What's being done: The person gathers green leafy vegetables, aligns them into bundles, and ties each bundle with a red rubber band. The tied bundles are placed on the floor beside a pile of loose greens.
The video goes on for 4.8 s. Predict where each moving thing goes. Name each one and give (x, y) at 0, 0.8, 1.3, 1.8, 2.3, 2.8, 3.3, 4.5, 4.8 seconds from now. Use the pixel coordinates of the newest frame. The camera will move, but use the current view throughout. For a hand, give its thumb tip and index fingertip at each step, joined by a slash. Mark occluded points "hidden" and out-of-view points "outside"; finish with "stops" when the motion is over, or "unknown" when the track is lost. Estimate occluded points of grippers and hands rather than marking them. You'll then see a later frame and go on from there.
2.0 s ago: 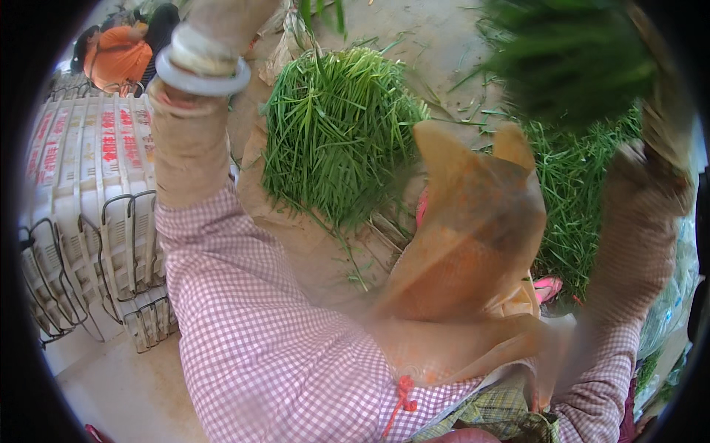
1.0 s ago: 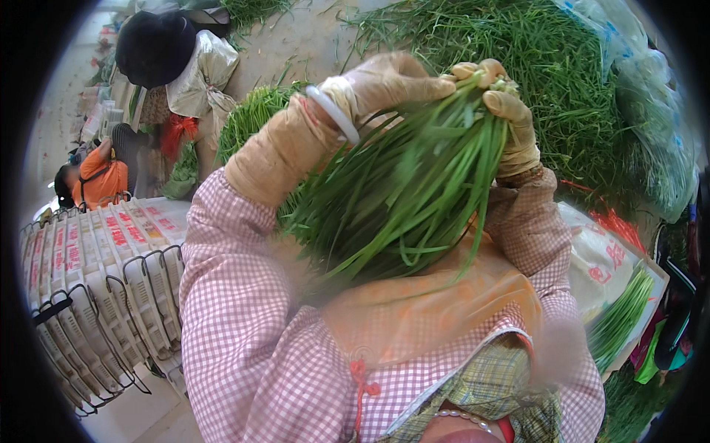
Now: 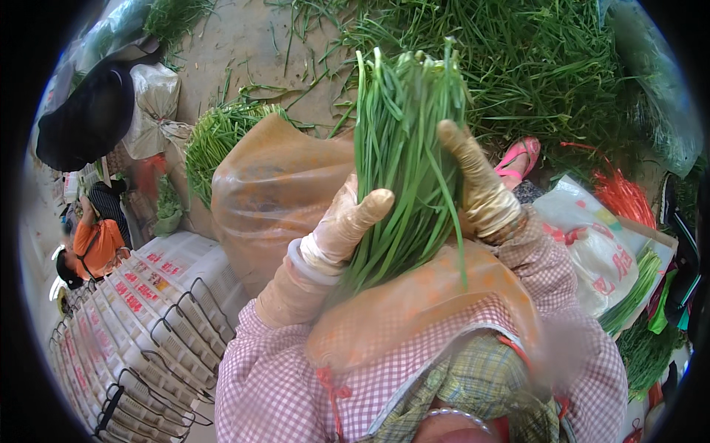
bunch of green chives: (408, 166) (339, 183) (355, 148) (370, 121) (329, 37) (278, 115) (273, 166) (283, 165) (299, 165)
left hand: (387, 194)/(410, 160) (378, 140)/(379, 149) (382, 149)/(364, 125) (393, 208)/(385, 162) (332, 142)/(324, 96) (266, 235)/(270, 202) (271, 278)/(277, 236) (285, 263)/(290, 232) (288, 253)/(296, 236)
right hand: (443, 120)/(420, 115) (359, 127)/(345, 144) (356, 110)/(346, 114) (355, 109)/(357, 85) (398, 65)/(319, 59) (421, 29)/(374, 20) (499, 19)/(482, 18) (349, 81)/(342, 64) (451, 29)/(441, 20)

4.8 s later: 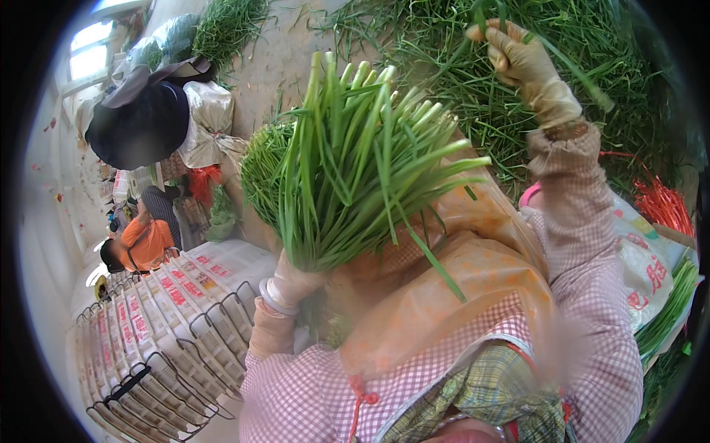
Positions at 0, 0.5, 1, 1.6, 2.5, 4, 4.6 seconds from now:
bunch of green chives: (346, 177) (351, 180) (352, 183) (357, 182) hidden (360, 175) (382, 179)
right hand: (472, 44)/(464, 36) (447, 74)/(444, 67) (427, 102)/(431, 94) (421, 65)/(416, 42) (445, 134)/(459, 143) (456, 32)/(444, 32) (507, 42)/(509, 25)

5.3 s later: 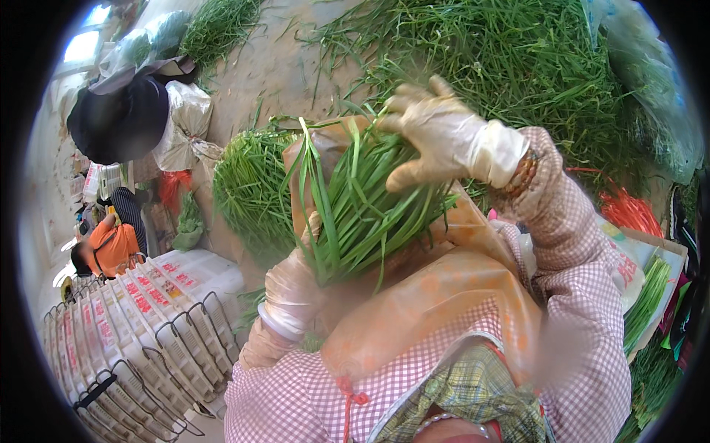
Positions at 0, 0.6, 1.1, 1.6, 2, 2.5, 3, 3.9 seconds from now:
bunch of green chives: (366, 205) (382, 203) (377, 208) (384, 207) (384, 209) (393, 218) (400, 215) (403, 221)
left hand: (329, 263)/(313, 217) (332, 269)/(314, 220) (340, 265)/(319, 215) (352, 259)/(330, 209) (354, 259)/(330, 207) (354, 273)/(323, 222) (352, 280)/(330, 223) (352, 290)/(342, 230)
right hand: (400, 182)/(388, 124) (452, 72)/(441, 70) (446, 188)/(428, 136) (537, 98)/(541, 60) (488, 142)/(490, 134) (399, 151)/(410, 126) (466, 69)/(468, 56) (488, 86)/(490, 88)

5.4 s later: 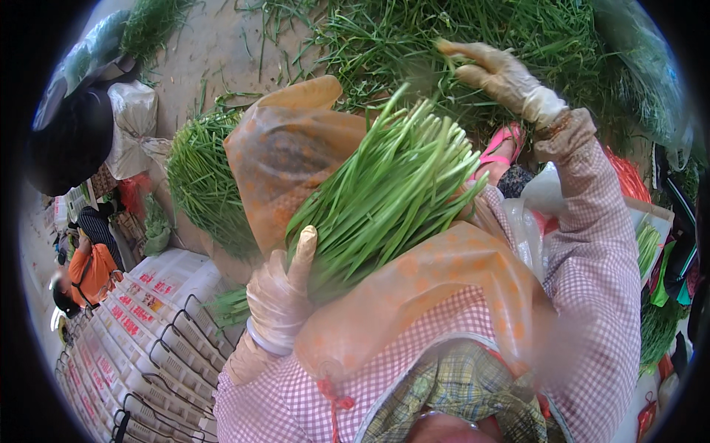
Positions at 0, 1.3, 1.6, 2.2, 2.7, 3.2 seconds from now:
bunch of green chives: (375, 205) (371, 216) (376, 216) (331, 100) outside (367, 204)
left hand: (327, 285)/(305, 223) (295, 267)/(317, 223) (290, 262)/(322, 215) (194, 150)/(220, 41) unknown
right hand: (452, 67)/(439, 42) (392, 145)/(389, 143) (398, 154)/(387, 147) (471, 33)/(450, 29) (389, 57)/(319, 83) (401, 41)/(372, 55)

